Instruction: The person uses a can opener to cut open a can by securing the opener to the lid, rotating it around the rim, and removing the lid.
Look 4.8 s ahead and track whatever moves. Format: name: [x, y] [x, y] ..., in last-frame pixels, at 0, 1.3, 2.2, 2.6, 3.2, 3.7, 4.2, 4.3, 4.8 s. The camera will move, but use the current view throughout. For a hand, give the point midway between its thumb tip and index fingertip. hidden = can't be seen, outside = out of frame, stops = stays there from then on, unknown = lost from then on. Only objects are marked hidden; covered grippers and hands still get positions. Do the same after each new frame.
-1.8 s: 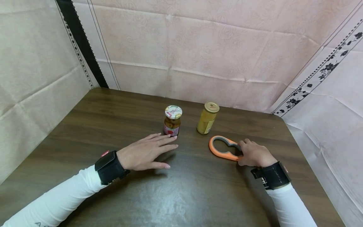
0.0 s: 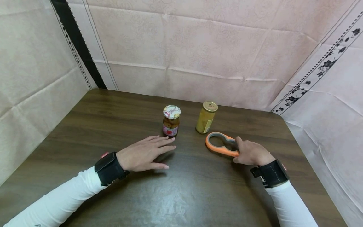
right hand: [235, 154] [233, 149] [232, 146] [232, 147] [232, 146] [231, 147] stops

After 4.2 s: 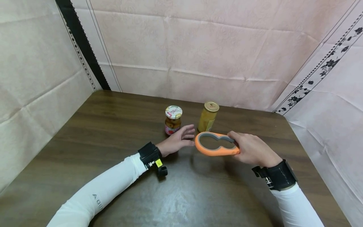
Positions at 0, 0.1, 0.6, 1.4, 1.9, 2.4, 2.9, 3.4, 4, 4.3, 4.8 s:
left hand: [193, 133] [194, 132] [195, 129] [197, 127] [199, 127] [201, 123] [203, 121] [205, 121] [205, 119] [205, 117] [208, 120]

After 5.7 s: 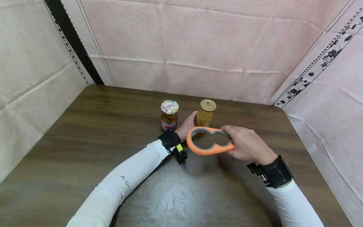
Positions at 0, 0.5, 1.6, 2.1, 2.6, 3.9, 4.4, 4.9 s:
orange and gray jar opener: [220, 140] [220, 141] [219, 142] [217, 144] [216, 145] [215, 146] [214, 144] [213, 142]
yellow jar with gold lid: [205, 115] [204, 118] [201, 124] [201, 127] [200, 130] [198, 139] [199, 141] [200, 146]
left hand: [204, 120] [203, 123] [202, 128] [201, 131] [201, 134] [199, 144] [202, 146] [209, 147]

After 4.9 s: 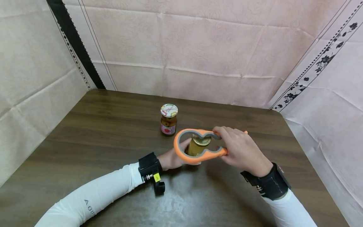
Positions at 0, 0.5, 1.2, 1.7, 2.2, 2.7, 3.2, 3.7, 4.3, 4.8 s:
orange and gray jar opener: [211, 144] [209, 143] [206, 143] [203, 142] [203, 143] [203, 143] [202, 142] stops
left hand: [207, 149] [206, 155] stops
right hand: [218, 140] [216, 139] [210, 137] [208, 133] [208, 135] [212, 138] [214, 140] stops

